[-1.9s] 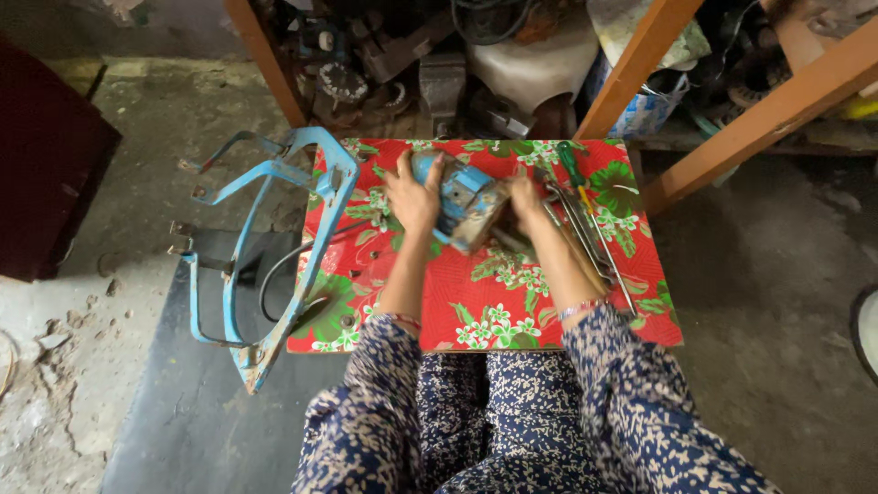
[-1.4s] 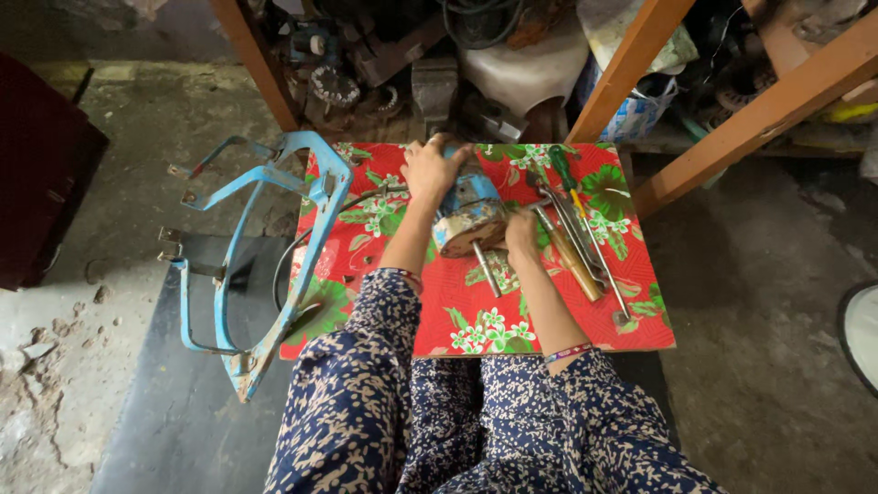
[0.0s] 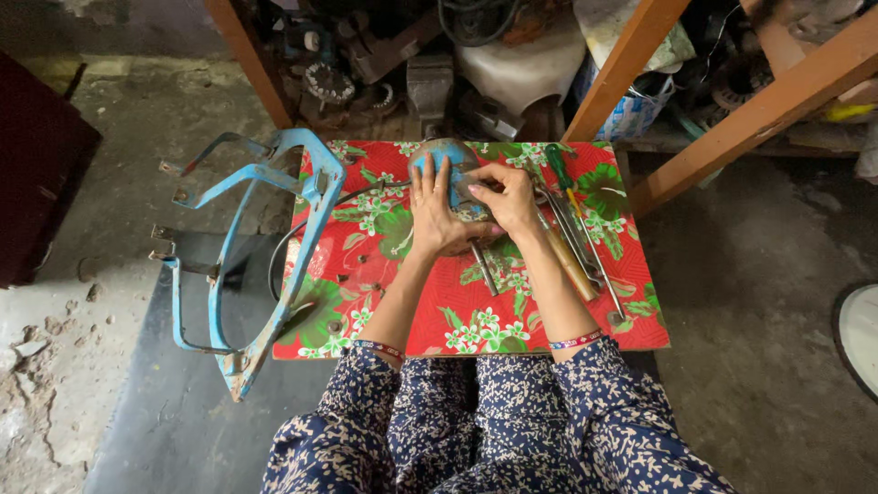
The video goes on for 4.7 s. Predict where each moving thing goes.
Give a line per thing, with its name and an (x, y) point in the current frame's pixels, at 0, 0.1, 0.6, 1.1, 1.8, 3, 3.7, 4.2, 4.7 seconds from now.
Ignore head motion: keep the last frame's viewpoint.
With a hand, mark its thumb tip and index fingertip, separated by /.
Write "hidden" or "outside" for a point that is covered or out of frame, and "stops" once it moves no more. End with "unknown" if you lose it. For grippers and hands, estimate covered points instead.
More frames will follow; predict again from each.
left hand: (494, 229)/(441, 157) (489, 223)/(442, 156) (479, 205)/(442, 155) (484, 212)/(442, 155) stops
right hand: (470, 189)/(470, 174) (470, 191)/(470, 179) (460, 188)/(473, 184) (454, 182)/(468, 177) (460, 189)/(473, 185) (467, 185)/(481, 184) (455, 178)/(468, 176) stops

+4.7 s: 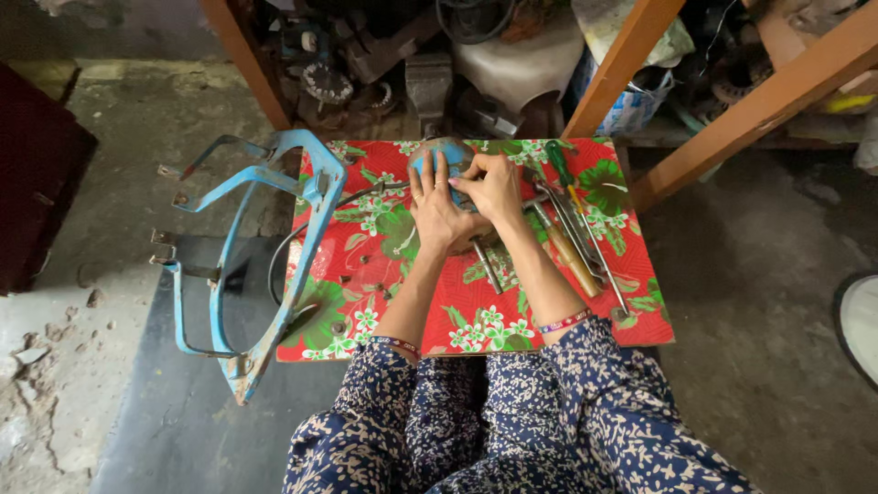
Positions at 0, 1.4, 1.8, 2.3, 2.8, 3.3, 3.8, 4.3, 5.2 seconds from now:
small piece of dark sandpaper: hidden hidden hidden (475, 205) (471, 202) (484, 265) hidden hidden hidden
left hand: (489, 213)/(437, 153) (487, 218)/(439, 153) (480, 210)/(430, 159) (464, 250)/(420, 209) (461, 249)/(417, 212) (461, 244)/(415, 208) (461, 244)/(418, 207) (462, 243)/(418, 207) (470, 157)/(451, 145)
right hand: (453, 182)/(469, 179) (458, 185)/(472, 182) (514, 200)/(528, 197) (453, 216)/(472, 206) (467, 208)/(487, 207) (479, 241)/(492, 244) (470, 240)/(487, 244) (470, 242)/(488, 241) (467, 250)/(484, 248)

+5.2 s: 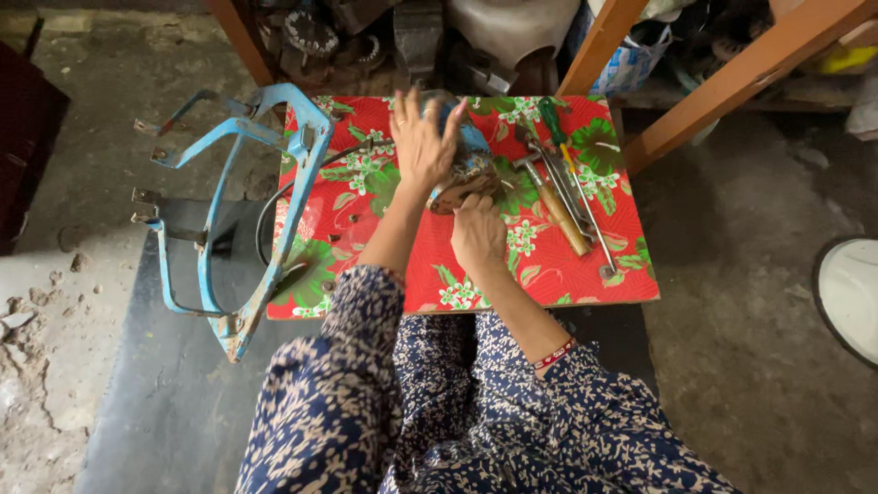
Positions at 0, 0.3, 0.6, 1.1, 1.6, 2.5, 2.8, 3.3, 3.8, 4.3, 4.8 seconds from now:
small piece of dark sandpaper: hidden hidden hidden hidden hidden hidden (483, 234) (470, 224) (480, 231) (493, 249) (488, 230)
left hand: (460, 111)/(440, 99) (478, 122)/(445, 92) (472, 123)/(436, 94) stops
right hand: (457, 210)/(473, 208) (466, 217)/(475, 206) (481, 209)/(485, 212) (484, 223)/(503, 231) (470, 209)/(484, 219) (471, 211)/(489, 218) (477, 212)/(487, 238) (465, 202)/(469, 217) (469, 207)/(474, 211) (493, 223)/(497, 239) (470, 204)/(485, 213)

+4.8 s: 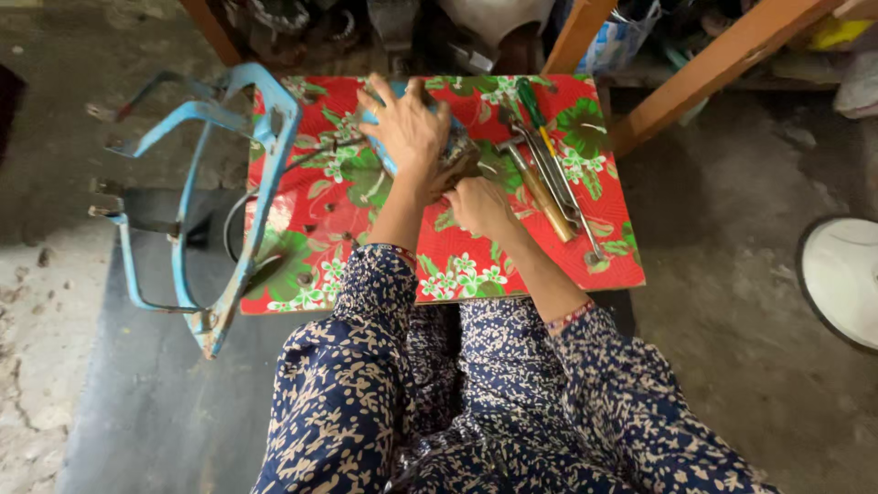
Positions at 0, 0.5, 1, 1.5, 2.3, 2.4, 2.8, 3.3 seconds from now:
blue electric motor: (418, 137) (385, 174) (385, 163) (385, 160) (383, 168) (383, 170) (386, 166) (388, 164)
small piece of dark sandpaper: (467, 219) (462, 200) (457, 180) (469, 185) (470, 187) (459, 186) (477, 187) (477, 182)
left hand: (445, 105)/(414, 77) (443, 140)/(401, 114) (443, 125)/(406, 115) (446, 121)/(409, 111) (433, 129)/(404, 106) (434, 127)/(406, 104) (434, 128)/(406, 104) (430, 116)/(402, 102)
right hand: (448, 192)/(464, 201) (470, 178)/(464, 173) (465, 190)/(462, 159) (465, 175)/(473, 173) (493, 185)/(484, 179) (479, 187)/(473, 182) (507, 182)/(502, 177) (497, 168)/(493, 132)

